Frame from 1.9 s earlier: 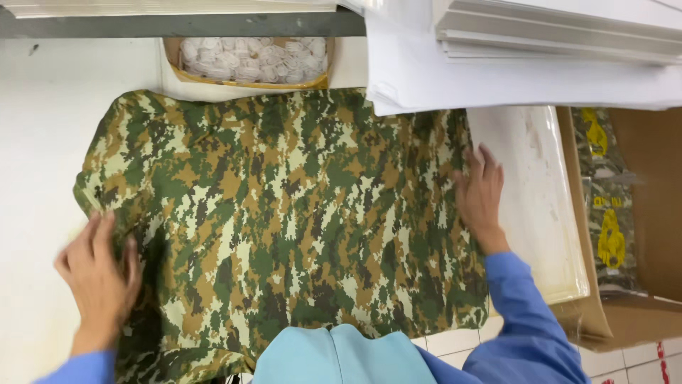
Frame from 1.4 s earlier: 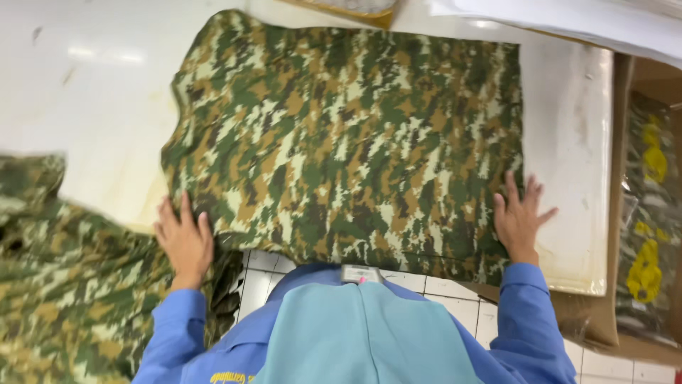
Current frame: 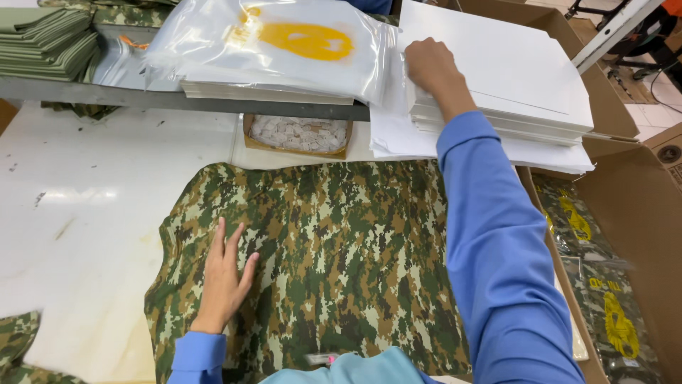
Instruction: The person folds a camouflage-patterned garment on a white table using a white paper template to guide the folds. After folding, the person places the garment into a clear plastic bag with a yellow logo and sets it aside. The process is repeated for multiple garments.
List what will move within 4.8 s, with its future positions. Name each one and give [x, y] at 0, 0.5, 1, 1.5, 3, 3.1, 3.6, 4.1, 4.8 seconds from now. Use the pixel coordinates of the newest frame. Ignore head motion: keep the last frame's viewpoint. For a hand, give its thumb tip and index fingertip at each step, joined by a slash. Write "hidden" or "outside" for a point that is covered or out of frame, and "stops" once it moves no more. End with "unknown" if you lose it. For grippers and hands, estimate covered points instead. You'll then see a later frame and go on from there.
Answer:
camouflage T-shirt: [314, 272] [314, 272] [314, 272] [314, 272] [249, 268] [270, 270] [316, 242] [318, 241] [327, 237]
white cardboard folding template: [485, 59] [351, 293] [287, 282] [218, 273] [221, 268] [222, 267] [238, 244] [234, 241] [234, 241]
left hand: [257, 260]/[242, 229] [234, 281]/[284, 264] [276, 352]/[255, 322] [149, 330]/[147, 319] outside outside [206, 260]/[221, 259] [164, 317]/[123, 306] [300, 280]/[301, 271]
right hand: [425, 70]/[420, 75] [486, 287]/[476, 287] [404, 296]/[422, 263] [309, 264]/[318, 235] [286, 271]/[287, 239] [284, 280]/[274, 253] [309, 287]/[288, 270] [291, 284]/[295, 259] [421, 334]/[417, 308]

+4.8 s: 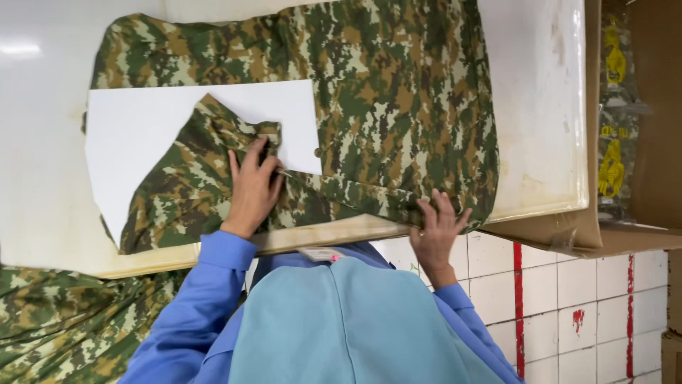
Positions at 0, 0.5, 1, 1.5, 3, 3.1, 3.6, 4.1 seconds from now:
camouflage T-shirt: [309, 123] [293, 124] [307, 133] [318, 134] [310, 163] [317, 167] [299, 168] [271, 167]
left hand: [280, 184]/[280, 174] [282, 174]/[274, 172] [272, 174]/[272, 143] [139, 61]/[144, 44] [137, 241]/[124, 217] [132, 239]/[118, 215] [286, 188]/[282, 182] [290, 183]/[293, 181]
right hand: [417, 227]/[416, 204] [496, 135]/[493, 153] [484, 131]/[501, 106] [456, 14]/[452, 10] [196, 265]/[178, 261] [210, 269]/[193, 267] [281, 225]/[284, 196] [462, 169]/[486, 149]

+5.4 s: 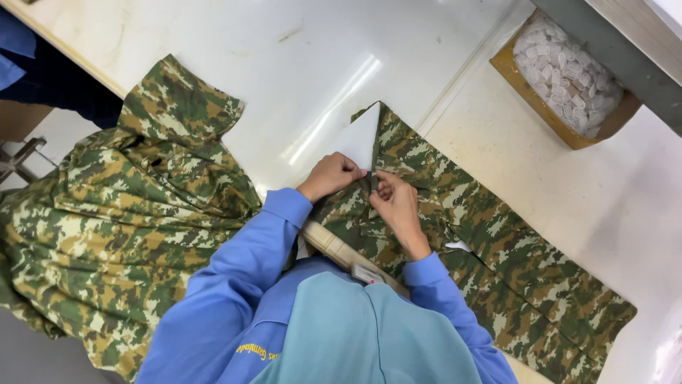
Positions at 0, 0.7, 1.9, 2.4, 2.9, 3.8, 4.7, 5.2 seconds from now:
camouflage T-shirt: [464, 245] [474, 234] [479, 231] [470, 255] [458, 251] [471, 249] [464, 243] [474, 241]
small clear plastic clip: hidden hidden hidden hidden [345, 173] hidden [465, 212] [465, 212]
left hand: [367, 179]/[360, 187] [361, 174]/[358, 181] [367, 175]/[349, 183] [360, 179]/[360, 177] [357, 184]/[358, 176] [355, 182]/[360, 174] [500, 230]/[511, 206] [469, 254]/[470, 244]
right hand: [376, 200]/[378, 180] [414, 223]/[407, 214] [575, 96]/[581, 83] [379, 176]/[373, 173] [356, 170]/[351, 173] [367, 174]/[358, 180] [629, 303]/[626, 308] [593, 340]/[605, 357]

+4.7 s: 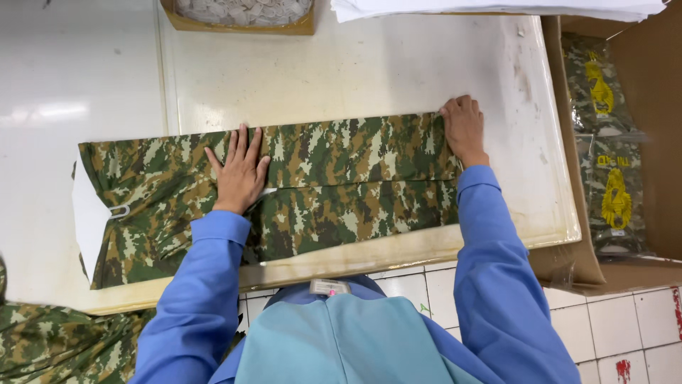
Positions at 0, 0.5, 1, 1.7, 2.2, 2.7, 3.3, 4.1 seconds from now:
camouflage T-shirt: [272, 192] [279, 183] [319, 198] [192, 192] [256, 193] [256, 185] [128, 98] [248, 161]
white cardboard folding template: [90, 217] [90, 217] [90, 217] hidden hidden hidden [179, 168] hidden
left hand: [270, 161]/[262, 135] [282, 197]/[278, 188] [326, 208]/[331, 192] [167, 204]/[177, 206] [215, 173]/[217, 163] [190, 124]/[170, 119] outside [244, 269]/[241, 271]
right hand: [440, 116]/[447, 120] [432, 170]/[458, 171] [488, 166]/[475, 146] [192, 130]/[208, 132] [288, 115]/[299, 127] [287, 100]/[308, 100] [292, 136]/[297, 127] [308, 249]/[306, 248]

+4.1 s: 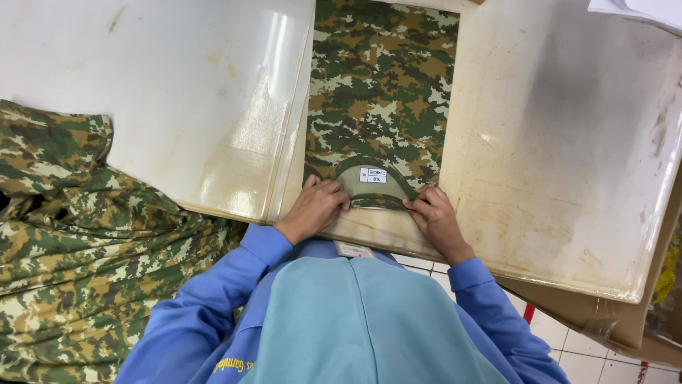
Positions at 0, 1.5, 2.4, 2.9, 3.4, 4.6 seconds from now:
camouflage T-shirt: [380, 107] [372, 131] stops
clear plastic bag with yellow logo: hidden hidden outside outside [381, 23] [365, 40]
left hand: [345, 212]/[342, 213] [304, 238]/[317, 218] outside outside outside outside
right hand: [407, 213]/[406, 211] [441, 201]/[429, 178] outside outside [558, 51]/[582, 39] [432, 1]/outside

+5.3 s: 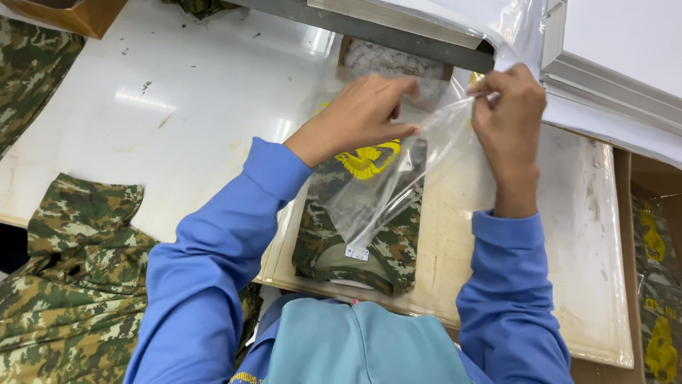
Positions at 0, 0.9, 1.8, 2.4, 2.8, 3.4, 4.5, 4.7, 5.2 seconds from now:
clear plastic bag with yellow logo: [378, 160] [370, 173] [434, 25] [397, 85] [406, 95] [399, 104] [403, 100] [395, 102] [389, 97]
left hand: [413, 135]/[408, 104] [405, 201]/[409, 199] outside [347, 120]/[354, 93] [348, 117]/[367, 94] [331, 123]/[353, 98] [333, 134]/[335, 130] [333, 141]/[337, 140] [322, 140]/[322, 138]
right hand: [486, 103]/[471, 99] [455, 213]/[446, 202] [603, 43]/[592, 45] [435, 140]/[435, 125] [449, 152]/[448, 150] [426, 180]/[422, 180] [347, 119]/[346, 120] [330, 123]/[331, 124] [355, 154]/[351, 150]

